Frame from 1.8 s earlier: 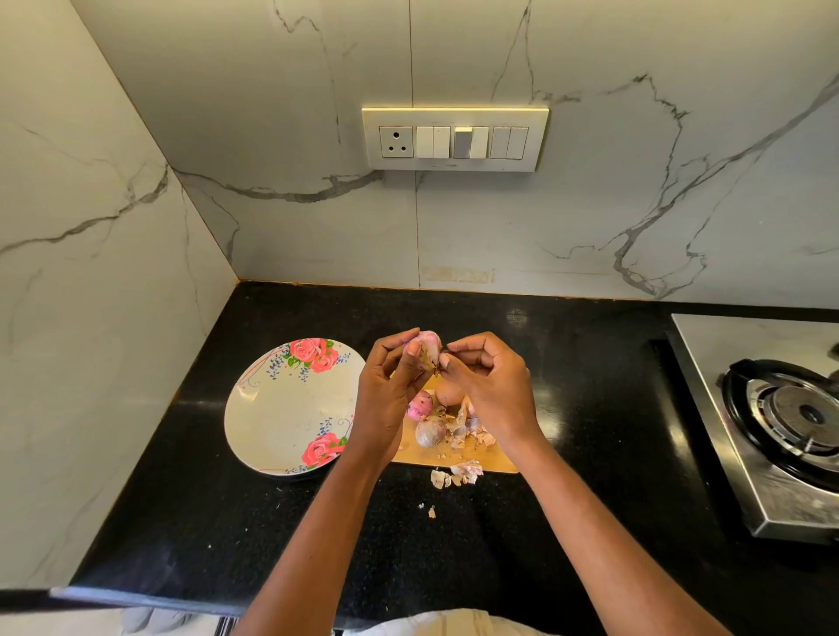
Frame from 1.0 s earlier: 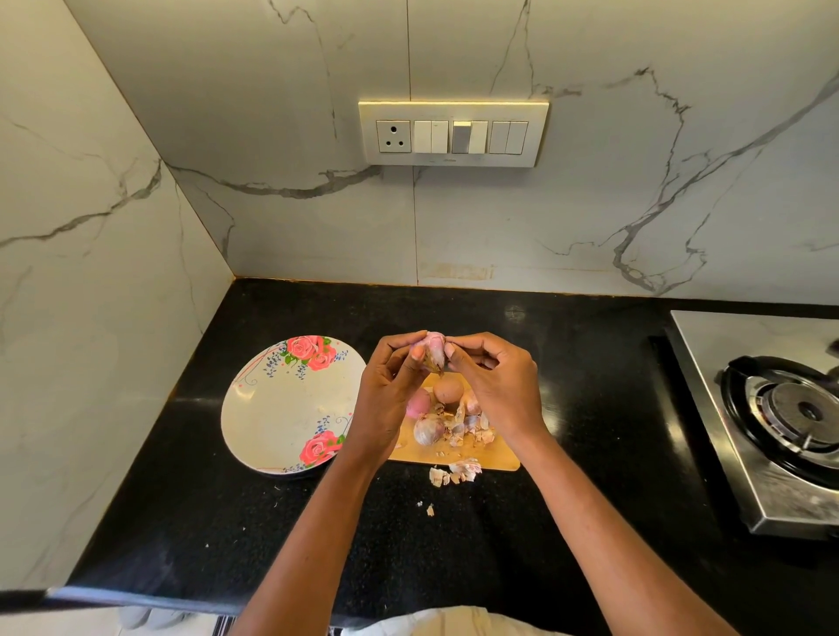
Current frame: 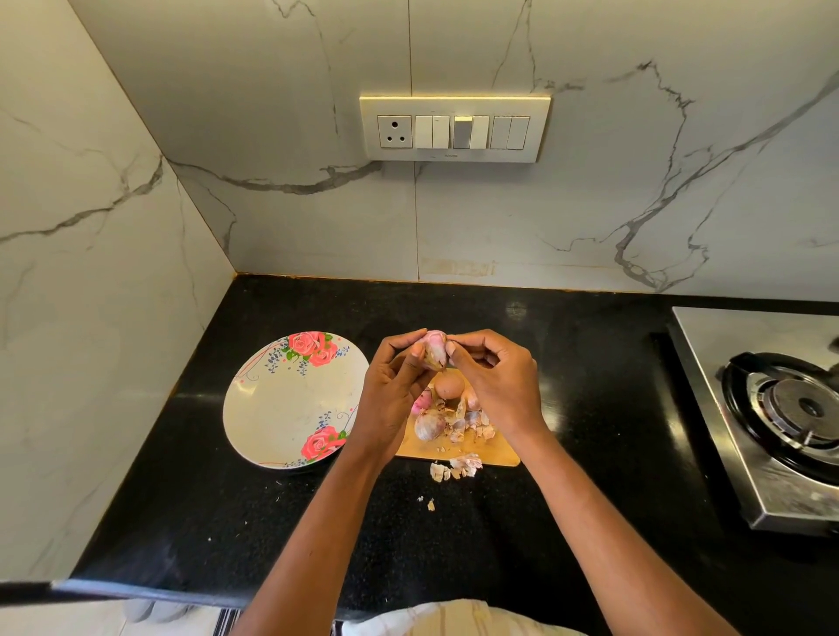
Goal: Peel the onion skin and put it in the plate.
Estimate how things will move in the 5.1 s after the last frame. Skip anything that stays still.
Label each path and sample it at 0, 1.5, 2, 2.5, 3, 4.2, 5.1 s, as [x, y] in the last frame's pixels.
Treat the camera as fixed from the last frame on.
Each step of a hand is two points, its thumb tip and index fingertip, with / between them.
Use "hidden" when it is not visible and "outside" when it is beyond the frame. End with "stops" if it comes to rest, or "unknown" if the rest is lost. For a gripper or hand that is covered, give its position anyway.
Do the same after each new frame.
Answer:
right hand: [449, 348]/[450, 339] [449, 345]/[446, 333] [450, 348]/[448, 343] [451, 341]/[450, 334] [455, 349]/[455, 346] [477, 330]/[465, 320] [442, 350]/[467, 326]

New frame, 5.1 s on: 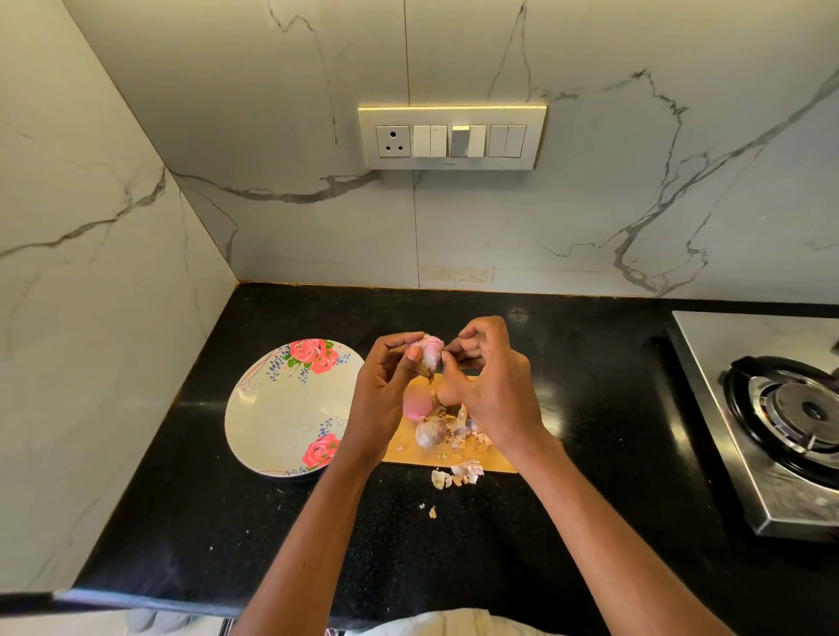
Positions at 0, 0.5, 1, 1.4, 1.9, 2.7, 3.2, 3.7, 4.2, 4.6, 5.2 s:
left hand: [414, 350]/[419, 335] [416, 352]/[421, 335] [417, 352]/[422, 336] [415, 359]/[425, 344] [410, 354]/[421, 339] [408, 344]/[422, 330] [414, 345]/[412, 334] [441, 362]/[428, 330] [436, 355]/[422, 324] [433, 358]/[423, 327] [435, 363]/[430, 331]
right hand: [441, 357]/[465, 334] [450, 348]/[447, 339] [451, 351]/[449, 343] [455, 354]/[454, 347] [446, 355]/[444, 344] [465, 349]/[461, 338] [464, 342]/[458, 343] [455, 342]/[456, 327] [452, 338]/[448, 319] [451, 348]/[450, 330] [461, 341]/[459, 331]

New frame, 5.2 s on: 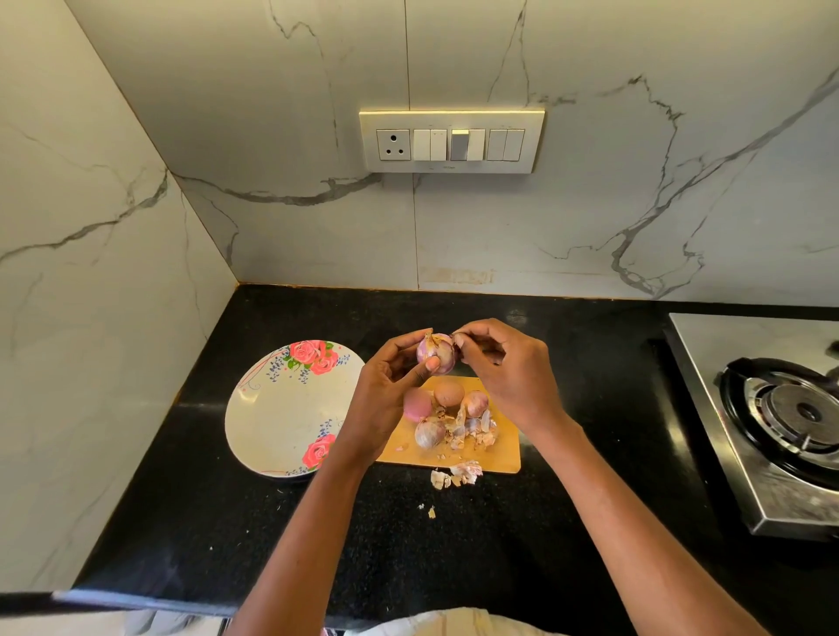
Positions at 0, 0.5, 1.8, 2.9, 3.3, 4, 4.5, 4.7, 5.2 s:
left hand: [435, 362]/[430, 330] [447, 364]/[438, 330] [438, 366]/[425, 337] [428, 362]/[427, 329] [427, 359]/[424, 336] [419, 357]/[430, 346] stops
right hand: [461, 340]/[458, 330] [455, 343]/[455, 337] [456, 334]/[456, 329] [456, 339]/[453, 332] [449, 349]/[450, 341] [451, 356]/[450, 342] [445, 355]/[447, 340] [450, 351]/[451, 346] [448, 350]/[448, 331]

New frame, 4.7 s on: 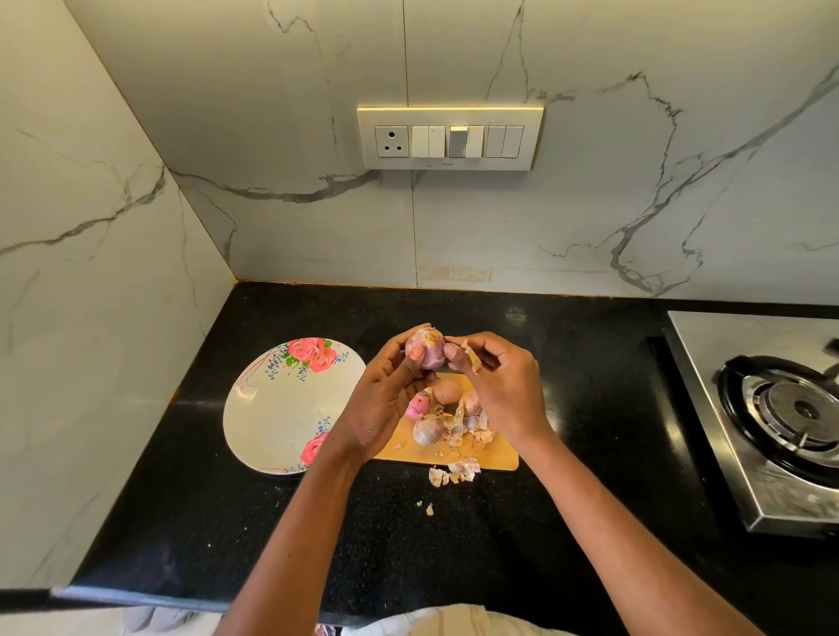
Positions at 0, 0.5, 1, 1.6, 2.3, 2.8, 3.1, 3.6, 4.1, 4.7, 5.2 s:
small red onion: [425, 348] [425, 348] [419, 352] [423, 356] [409, 358] [413, 358] [417, 363] stops
left hand: [417, 351]/[430, 332] [414, 350]/[433, 336] [401, 342]/[431, 337] [405, 342]/[429, 350] [388, 342]/[411, 351] [396, 337]/[423, 353] [400, 343]/[427, 355] [399, 339]/[424, 357] [401, 340]/[428, 353] [399, 345]/[430, 359] [399, 349]/[430, 360]
right hand: [448, 350]/[449, 345] [446, 349]/[446, 330] [441, 354]/[441, 336] [449, 351]/[446, 345] [455, 348]/[451, 340] [434, 359]/[432, 343] [442, 355]/[436, 346] [440, 359]/[435, 352] [441, 358]/[438, 357] [440, 362]/[433, 355] [452, 356]/[440, 344]

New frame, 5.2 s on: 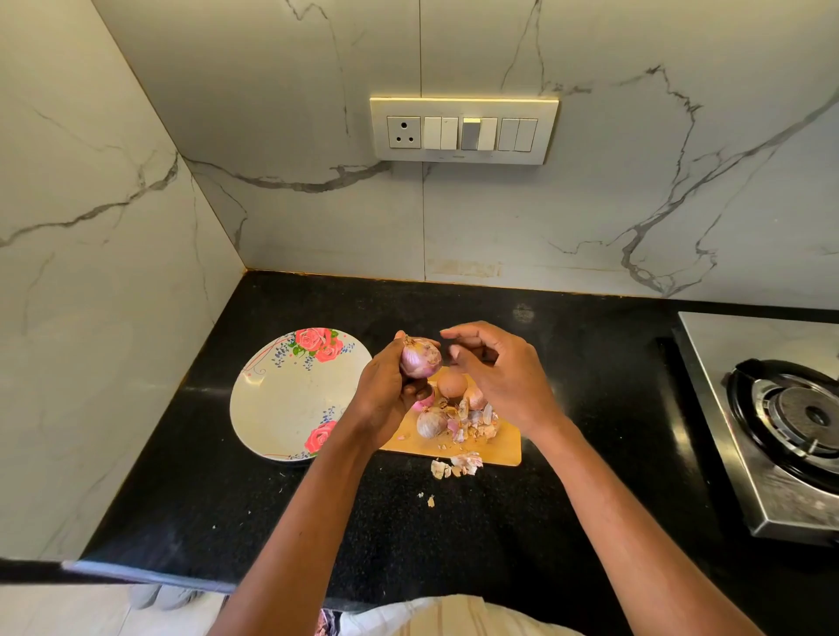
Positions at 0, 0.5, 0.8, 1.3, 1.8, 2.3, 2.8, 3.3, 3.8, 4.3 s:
small red onion: [419, 358] [418, 347] [426, 351] [423, 347] [434, 347] [439, 343] [436, 348] [445, 346] [434, 345] [433, 348]
left hand: [404, 340]/[435, 351] [398, 323]/[423, 330] [407, 327]/[432, 338] [402, 332]/[423, 336] [441, 350]/[439, 335] [439, 339]/[437, 330] [425, 323]/[444, 346] [437, 329]/[443, 338] [433, 345]/[432, 329] [415, 337]/[424, 329]
right hand: [456, 348]/[445, 336] [443, 350]/[442, 326] [439, 349]/[441, 331] [469, 356]/[452, 338] [449, 344]/[454, 320] [462, 331]/[455, 314] [454, 339]/[454, 352] [462, 329]/[463, 335] [438, 368]/[451, 343] [450, 367]/[453, 356]

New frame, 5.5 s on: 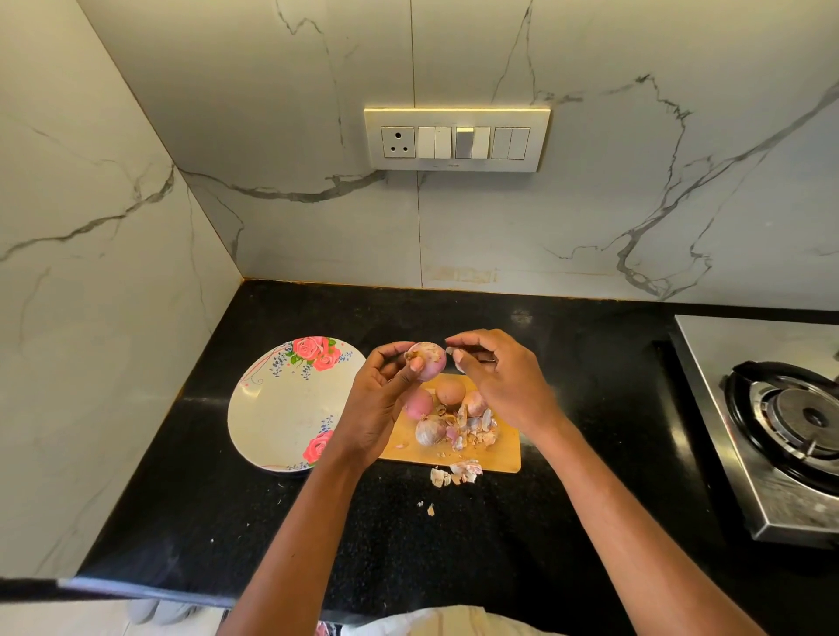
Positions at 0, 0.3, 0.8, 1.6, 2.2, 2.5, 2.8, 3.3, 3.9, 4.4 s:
pale piece of onion skin: [456, 357] [467, 401] [487, 485] stops
left hand: [419, 363]/[413, 344] [426, 369]/[420, 343] [421, 364]/[423, 339] [423, 361]/[421, 341] [433, 363]/[425, 335] [433, 369]/[430, 340] [439, 366]/[424, 335] [444, 382]/[428, 349] [441, 378]/[432, 350] [441, 377]/[423, 356]
right hand: [457, 351]/[449, 339] [440, 370]/[437, 349] [451, 360]/[447, 353] [445, 369]/[445, 354] [446, 361]/[448, 344] [468, 345]/[459, 336] [450, 359]/[445, 341] [451, 367]/[448, 351] [455, 366]/[454, 351] [460, 382]/[445, 366]

